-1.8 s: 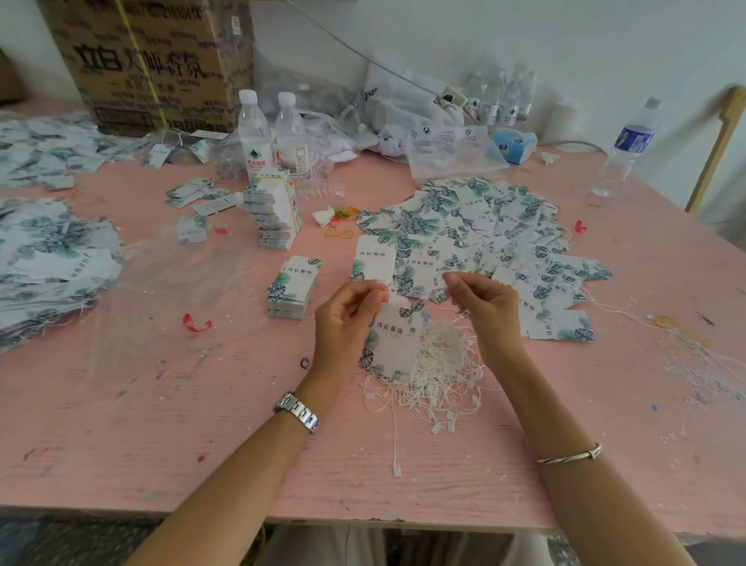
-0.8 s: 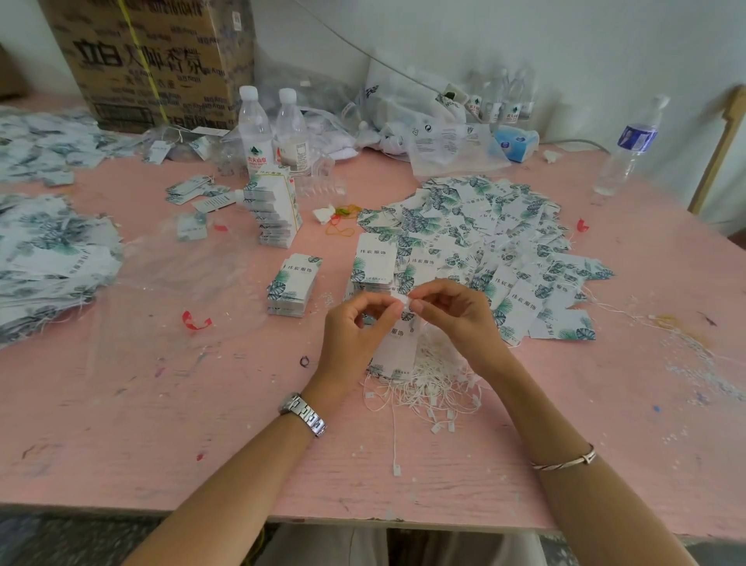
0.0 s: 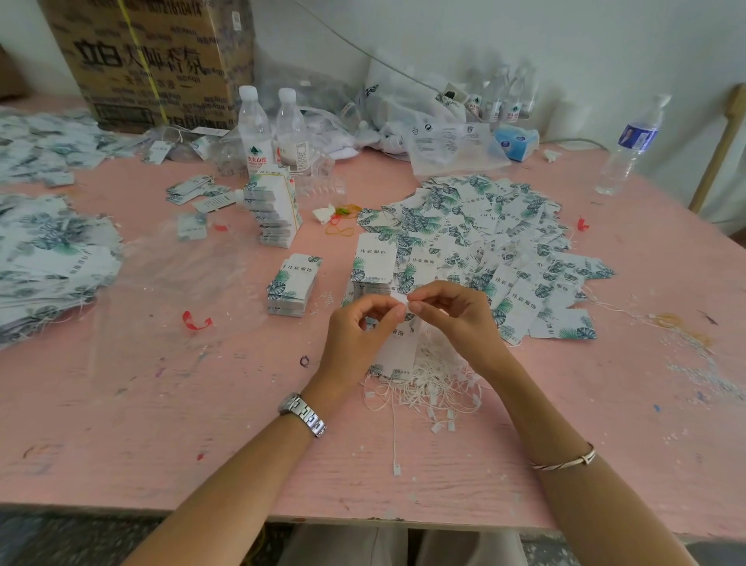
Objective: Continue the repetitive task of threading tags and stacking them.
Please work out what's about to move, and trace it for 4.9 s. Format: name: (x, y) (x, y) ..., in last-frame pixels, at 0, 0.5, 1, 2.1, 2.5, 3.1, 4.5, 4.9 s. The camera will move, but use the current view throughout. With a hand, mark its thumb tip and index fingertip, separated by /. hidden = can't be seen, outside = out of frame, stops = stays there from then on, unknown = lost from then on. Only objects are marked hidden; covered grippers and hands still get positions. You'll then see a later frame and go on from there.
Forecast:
floral tag pair on white string: (396, 348) (398, 349) (398, 354) (407, 350) (409, 344) (405, 304) hidden hidden
white tag string: hidden hidden hidden hidden hidden hidden (430, 317) (421, 298)
left hand: (403, 310)/(405, 306) (403, 314)/(405, 314) (409, 322)/(407, 320) (397, 304)/(408, 295) (409, 313)/(410, 298) (379, 290)/(371, 285) (397, 304)/(395, 309) (408, 312)/(410, 288)
right hand: (411, 305)/(409, 297) (410, 309)/(409, 305) (412, 320)/(410, 314) (446, 282)/(447, 275) (459, 278)/(460, 269) (419, 303)/(423, 286) (437, 317)/(439, 314) (431, 290)/(433, 292)

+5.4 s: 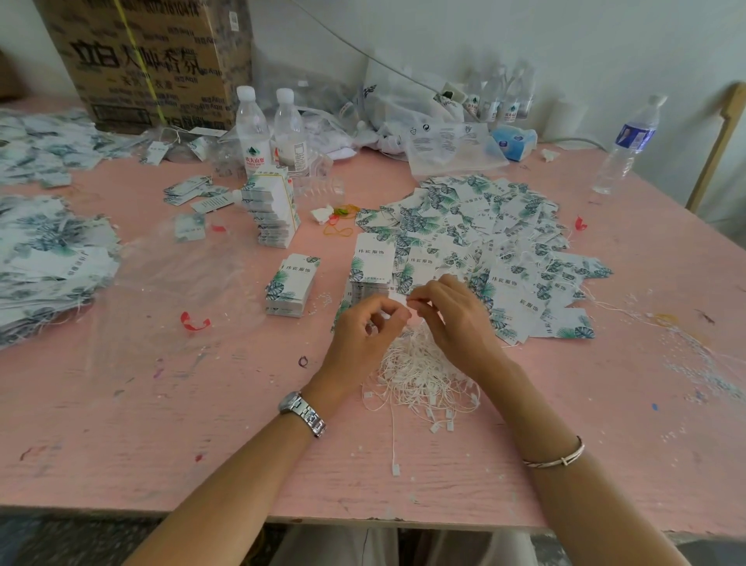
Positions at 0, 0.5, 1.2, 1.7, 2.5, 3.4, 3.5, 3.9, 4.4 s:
white tag string: (409, 303) (399, 291) (406, 294) (398, 294) (419, 290) (396, 307) (398, 307) stops
left hand: (404, 312)/(406, 318) (355, 284)/(359, 295) (373, 294)/(375, 304) (364, 287)/(368, 295) (385, 293)/(382, 283) (381, 293)/(371, 285) (361, 283)/(352, 269) (349, 288)/(355, 271) (356, 271)/(357, 270)
right hand: (414, 297)/(416, 299) (444, 281)/(445, 280) (435, 282)/(438, 286) (434, 296)/(436, 297) (460, 285)/(452, 275) (401, 306)/(400, 307) stops

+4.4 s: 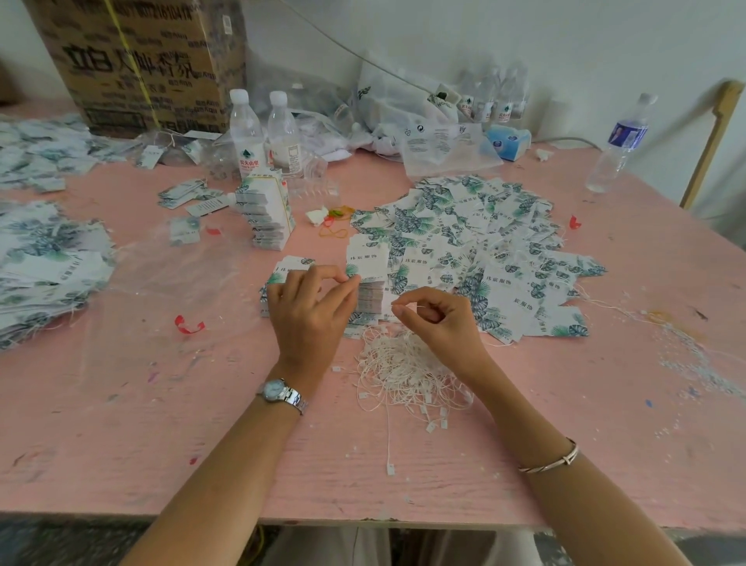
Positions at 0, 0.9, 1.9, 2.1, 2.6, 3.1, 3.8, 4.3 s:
white floral paper tag: (367, 258) (412, 306) (398, 338) (396, 338) (396, 340) (397, 344) (405, 351) (407, 354)
white tag string: (396, 306) (424, 287) (400, 291) (400, 290) (399, 292) (399, 298) (395, 300) (404, 301)
left hand: (350, 272)/(351, 272) (396, 305)/(384, 267) (389, 297)/(392, 286) (390, 297)/(393, 284) (391, 299)/(393, 284) (389, 302)/(387, 294) (390, 302)/(385, 298) (315, 269)/(309, 267)
right hand: (398, 302)/(395, 303) (424, 286)/(425, 286) (411, 301)/(407, 295) (413, 305)/(407, 296) (414, 310)/(401, 298) (406, 309)/(398, 293) (401, 300)/(394, 294) (405, 301)/(404, 302)

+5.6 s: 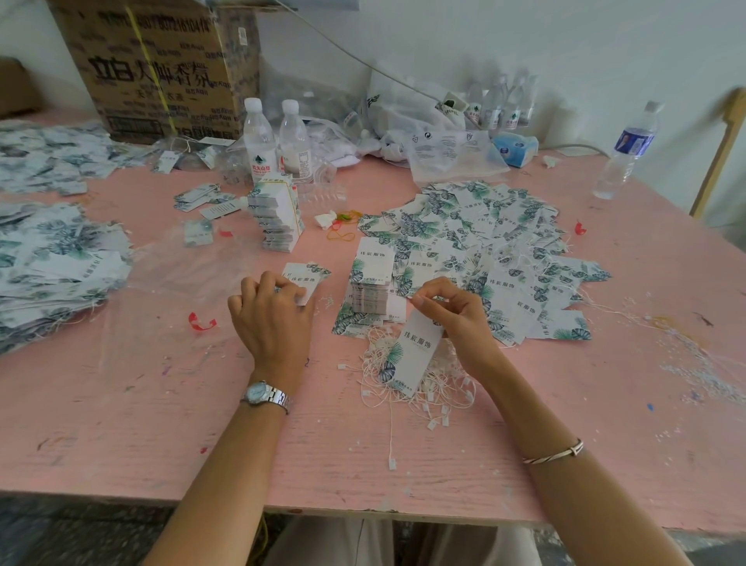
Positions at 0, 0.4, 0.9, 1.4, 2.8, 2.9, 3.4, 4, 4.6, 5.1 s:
white floral paper tag: (413, 352) (409, 353) (418, 348) (417, 349) (419, 352) (419, 344) (411, 349) (411, 347) (407, 352) (397, 346)
translucent floral tag: (300, 284) (350, 268) (407, 298) (406, 302) (411, 308) (414, 317) (398, 332) (386, 340) (397, 336) (398, 336)
left hand: (307, 296)/(294, 293) (342, 275)/(334, 286) (395, 306)/(385, 313) (398, 311)/(388, 315) (415, 329)/(403, 323) (427, 349)/(413, 318) (399, 304)/(398, 295) (377, 306)/(374, 311) (381, 308)/(377, 314) (383, 299)/(383, 299)
right hand: (414, 299)/(416, 306) (413, 297)/(412, 304) (428, 288)/(420, 286) (427, 290)/(420, 286) (425, 291)/(417, 289) (429, 293)/(420, 289) (408, 308)/(408, 315) (440, 311)/(417, 307) (435, 290)/(433, 284) (430, 293)/(419, 275)

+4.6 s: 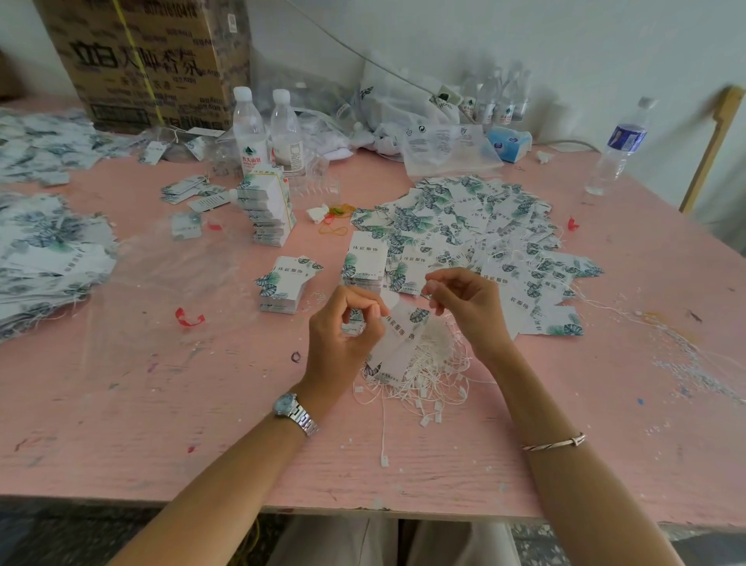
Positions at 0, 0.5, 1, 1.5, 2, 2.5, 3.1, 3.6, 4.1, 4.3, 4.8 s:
translucent floral tag: (390, 331) (391, 331) (392, 342) (390, 343) (390, 344) (390, 344) (390, 349) (390, 351) (391, 351) (390, 351) (397, 341)
white tag string: (407, 300) (395, 291) (406, 296) (402, 297) (394, 298) (393, 300) (398, 312) (396, 316) (395, 314) (396, 311) (427, 291)
left hand: (373, 304)/(370, 309) (376, 294)/(376, 295) (387, 305)/(381, 309) (390, 306)/(392, 299) (390, 306)/(386, 295) (389, 308)/(385, 299) (399, 314)/(392, 315) (394, 318)/(390, 317) (394, 319)/(389, 320) (396, 311)/(390, 314) (381, 301)/(394, 290)
right hand: (429, 285)/(427, 279) (423, 289)/(412, 269) (418, 291)/(415, 276) (413, 293)/(407, 280) (398, 301)/(398, 293) (398, 304)/(396, 297) (401, 314)/(399, 309) (399, 318)/(398, 311) (397, 318)/(398, 315) (396, 313)/(396, 310) (446, 276)/(449, 270)

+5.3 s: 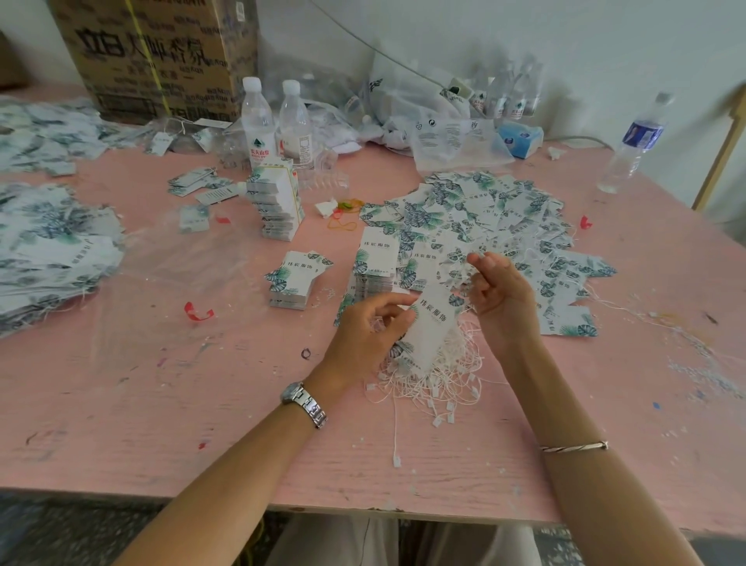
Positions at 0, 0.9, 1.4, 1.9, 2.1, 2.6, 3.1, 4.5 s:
white floral paper tag: (423, 330) (403, 289) (532, 262) hidden hidden hidden hidden hidden
translucent floral tag: (423, 327) (403, 286) (532, 262) hidden hidden hidden hidden hidden
white tag string: hidden hidden hidden hidden (408, 318) (406, 301) (404, 301) (466, 294)
left hand: (413, 312)/(419, 297) (396, 294)/(383, 278) (395, 298)/(394, 293) (395, 299)/(394, 300) (396, 297)/(393, 300) (401, 303)/(400, 300) (393, 298)/(391, 301) (420, 337)/(414, 330)
right hand: (478, 263)/(484, 258) (415, 301)/(427, 288) (536, 272)/(533, 267) (438, 288)/(436, 282) (409, 309)/(410, 312) (408, 294)/(410, 296) (407, 299)/(407, 309) (506, 248)/(503, 261)

